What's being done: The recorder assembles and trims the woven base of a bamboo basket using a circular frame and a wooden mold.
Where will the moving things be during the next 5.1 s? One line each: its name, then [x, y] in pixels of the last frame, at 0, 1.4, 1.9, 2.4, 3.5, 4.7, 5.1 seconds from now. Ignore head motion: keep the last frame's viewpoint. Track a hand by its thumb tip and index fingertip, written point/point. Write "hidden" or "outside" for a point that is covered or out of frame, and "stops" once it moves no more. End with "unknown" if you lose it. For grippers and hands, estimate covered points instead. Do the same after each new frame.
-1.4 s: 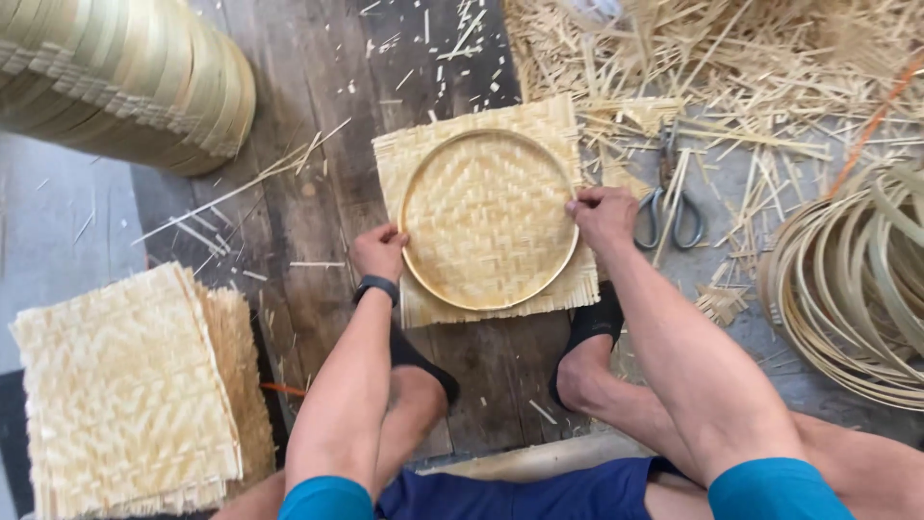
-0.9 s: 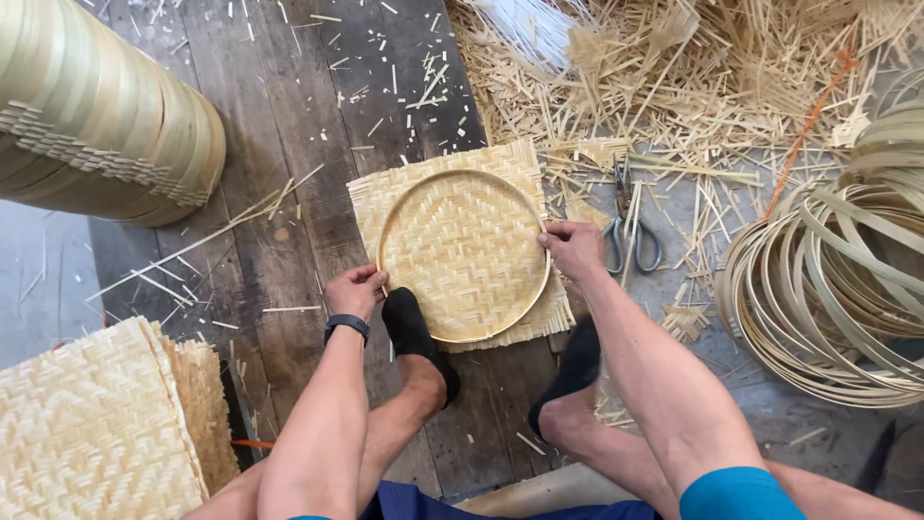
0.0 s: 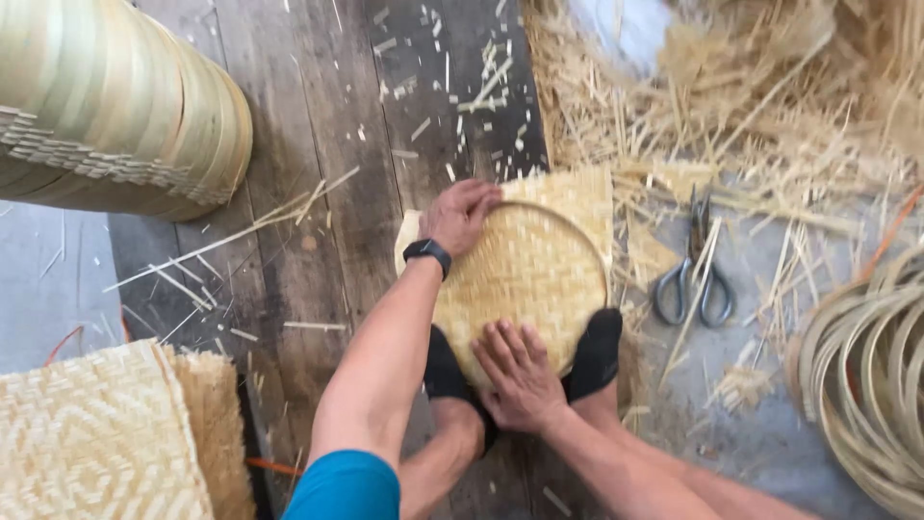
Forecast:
bamboo hoop: [520, 293] [503, 304] [484, 312] [497, 314] [490, 309] [490, 286] [495, 294]
woven bamboo mat: [517, 282] [502, 304] [483, 312] [495, 318] [491, 309] [491, 283] [495, 291]
metal scissors: [696, 270] [696, 270] [696, 270] [696, 270] [696, 270] [652, 296] [590, 286]
left hand: [495, 194]/[498, 186] [496, 200]/[475, 223] [461, 203]/[447, 219] [402, 250]/[414, 267] [378, 289]/[404, 283] [539, 304]/[495, 244] [538, 314]/[507, 254]
right hand: [491, 374]/[480, 331] [574, 224]/[564, 261] [481, 192]/[487, 193] [410, 237]/[461, 244] [574, 285]/[571, 292] [635, 315]/[649, 304] [593, 300]/[619, 280]

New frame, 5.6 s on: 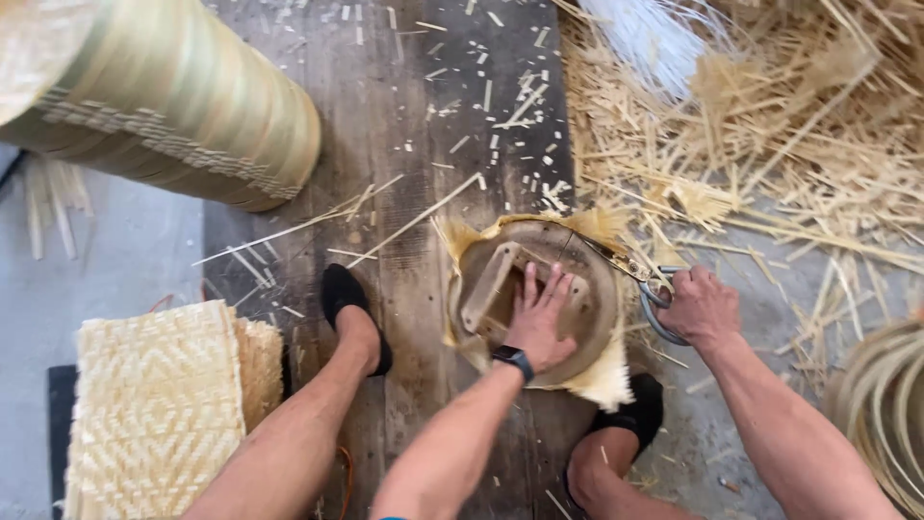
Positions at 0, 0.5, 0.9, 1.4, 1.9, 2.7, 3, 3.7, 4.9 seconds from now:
bamboo hoop: [537, 300] [526, 296] [519, 297] [520, 301] [520, 300] [512, 299] [513, 301] [508, 302] [515, 298]
woven bamboo mat: [537, 300] [526, 296] [519, 297] [520, 301] [520, 300] [509, 299] [510, 301] [508, 301] [515, 296]
round wooden mold: [536, 299] [525, 294] [518, 296] [518, 299] [519, 298] [510, 299] [511, 301] [508, 301] [515, 296]
metal scissors: [647, 289] [660, 294] [645, 294] [645, 299] [644, 281] [616, 276] [616, 281] [631, 291] [641, 304]
left hand: [568, 339]/[567, 269] [535, 344]/[569, 291] [528, 347]/[554, 301] [560, 337]/[534, 277] [540, 354]/[541, 289] [569, 306]/[513, 259] [564, 329]/[527, 264] [535, 355]/[545, 284] [566, 344]/[540, 281]
right hand: [657, 295]/[683, 287] [667, 303]/[684, 285] [654, 302]/[673, 272] [657, 289]/[670, 284] [659, 283]/[677, 286] [629, 285]/[647, 264] [624, 298]/[657, 269] [640, 287]/[654, 277] [631, 301]/[666, 285]

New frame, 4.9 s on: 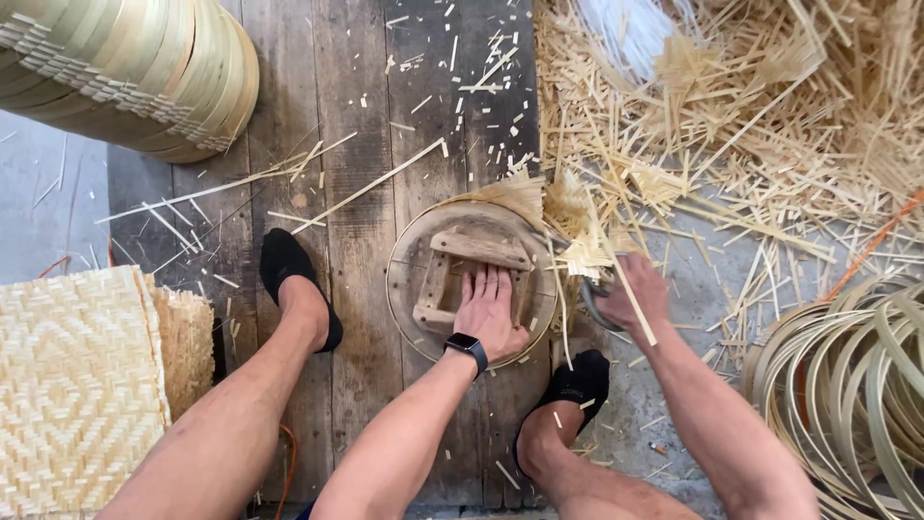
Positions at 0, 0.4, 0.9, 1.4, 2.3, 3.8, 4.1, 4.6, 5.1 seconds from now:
bamboo hoop: [471, 283] [477, 291] [467, 292] [471, 293] [469, 292] [477, 313] [477, 308] [483, 285] [483, 280]
round wooden mold: [471, 282] [476, 289] [466, 290] [469, 291] [468, 289] [473, 314] [474, 309] [482, 285] [480, 280]
metal scissors: [593, 292] [605, 302] [594, 295] [595, 294] [622, 262] [665, 302] stops
left hand: [520, 331]/[497, 267] [509, 352]/[505, 285] [481, 361]/[498, 296] [464, 363]/[502, 308] [486, 355]/[489, 318] [401, 265]/[396, 264] [392, 285]/[381, 283] [417, 339]/[416, 343] [461, 359]/[452, 357]
right hand: [584, 287]/[617, 273] [611, 302]/[624, 283] [600, 294]/[618, 273] [594, 294]/[618, 270] [603, 263]/[626, 270] [557, 340]/[560, 336] [552, 342]/[557, 335] [561, 320]/[562, 313] [554, 321]/[565, 319]

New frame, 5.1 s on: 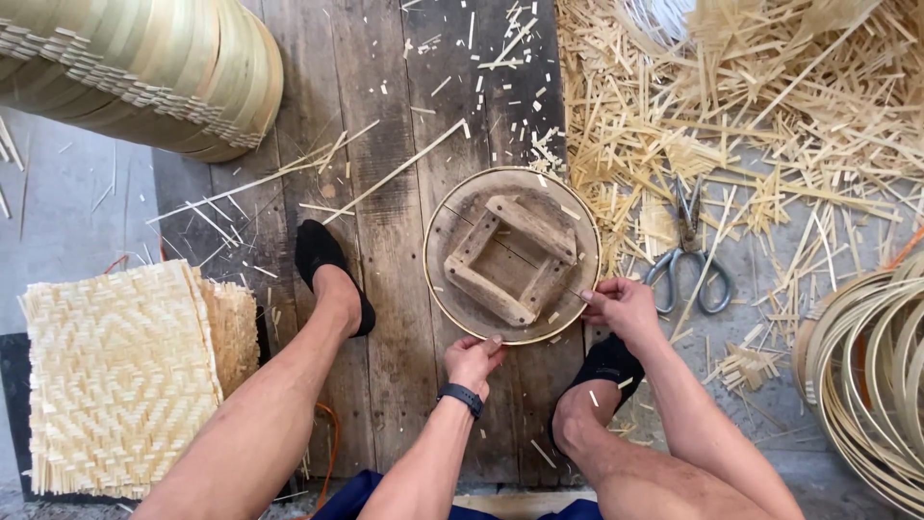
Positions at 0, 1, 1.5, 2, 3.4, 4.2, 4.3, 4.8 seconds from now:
bamboo hoop: [513, 256] [456, 190] [490, 248] [504, 236] outside outside stops
woven bamboo mat: hidden [459, 194] [490, 250] [504, 238] outside outside stops
round wooden mold: [511, 257] [624, 306] [564, 311] hidden [512, 289] stops
woven bamboo mat: [123, 378] [123, 378] [123, 378] [123, 378] [123, 378] [123, 378] [123, 378] outside
left hand: [494, 335]/[486, 333] [358, 205]/[385, 213] [396, 196]/[409, 211] [576, 311]/[578, 272] outside [183, 257]/[97, 219] [262, 355]/[188, 332] [18, 444]/[21, 443]
right hand: [585, 292]/[597, 291] [703, 330]/[650, 284] [611, 316]/[590, 319] [595, 332]/[601, 342] [621, 332]/[622, 323] [624, 329]/[624, 319] [624, 328]/[621, 320] [573, 348]/[568, 358]

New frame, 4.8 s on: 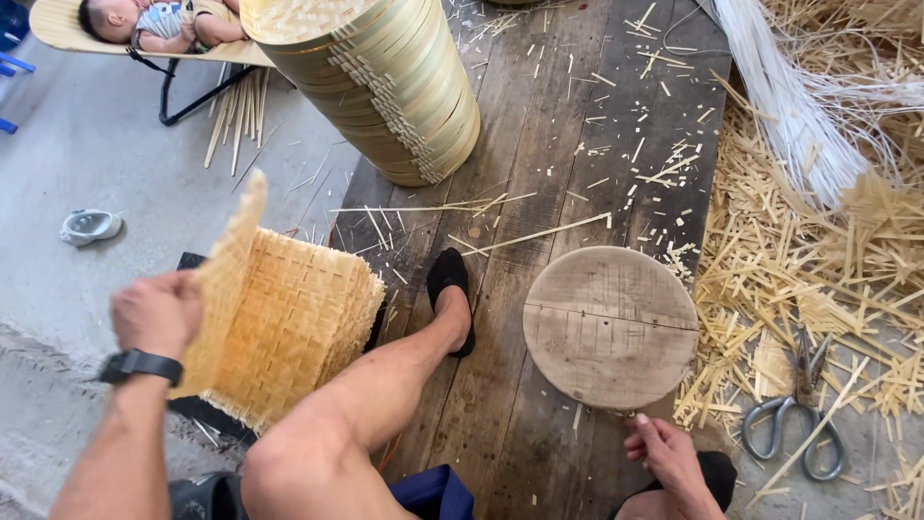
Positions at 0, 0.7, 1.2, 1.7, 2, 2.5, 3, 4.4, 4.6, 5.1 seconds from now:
woven bamboo mat: [219, 286] [235, 290] [161, 276] [643, 310] [639, 304] [684, 295] [646, 306] [655, 352] stops
left hand: [197, 283]/[195, 284] [135, 362]/[110, 378] [94, 303]/[75, 287] [530, 279]/[531, 275] [543, 296]/[532, 289] [603, 328]/[602, 333] [556, 304]/[546, 301] [603, 286]/[577, 248] [757, 334]/[764, 299] [764, 361]/[771, 420]
right hand: [636, 420]/[625, 431] [643, 421]/[636, 426] [665, 410]/[658, 412] [708, 350]/[721, 338] [703, 333]/[745, 320] [624, 358]/[637, 327] [634, 356]/[648, 318] unknown

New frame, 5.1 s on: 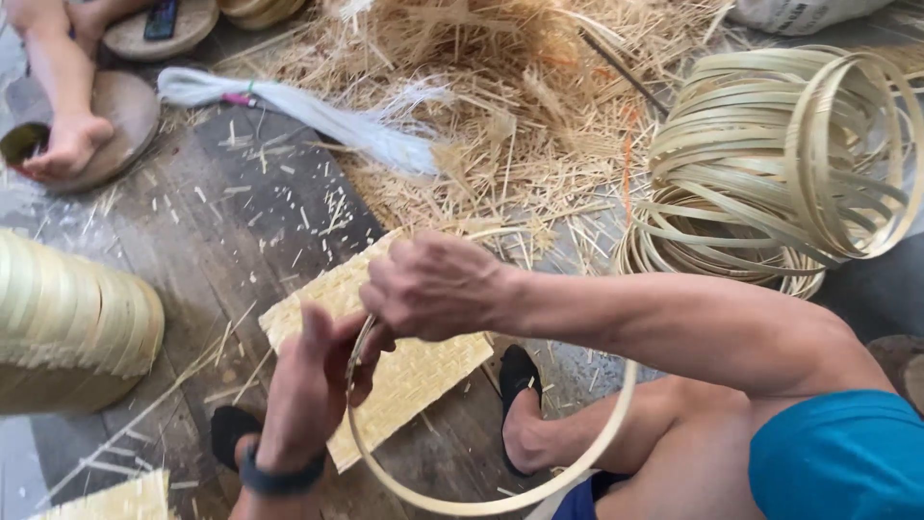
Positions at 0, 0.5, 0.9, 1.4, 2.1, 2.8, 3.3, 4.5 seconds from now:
woven bamboo mat: [383, 354] [383, 354] [383, 354] [383, 354] [383, 354] [383, 354] [383, 354] [363, 322]
bamboo hoop: [491, 383] [454, 342] [336, 278] [359, 317] [338, 317] [353, 341] [354, 336] [371, 330]
left hand: [314, 308]/[372, 327] [298, 301]/[360, 330] [206, 352]/[239, 338] [214, 337]/[237, 353] [239, 378]/[246, 375] [289, 400]/[277, 401] [292, 396]/[284, 398] [327, 271]/[327, 271]
right hand: [364, 339]/[413, 287] [376, 290]/[388, 260] [425, 202]/[408, 206] [425, 232]/[409, 224] [408, 271]/[397, 248] [407, 297]/[410, 287] [406, 293]/[411, 286] [369, 406]/[351, 370]

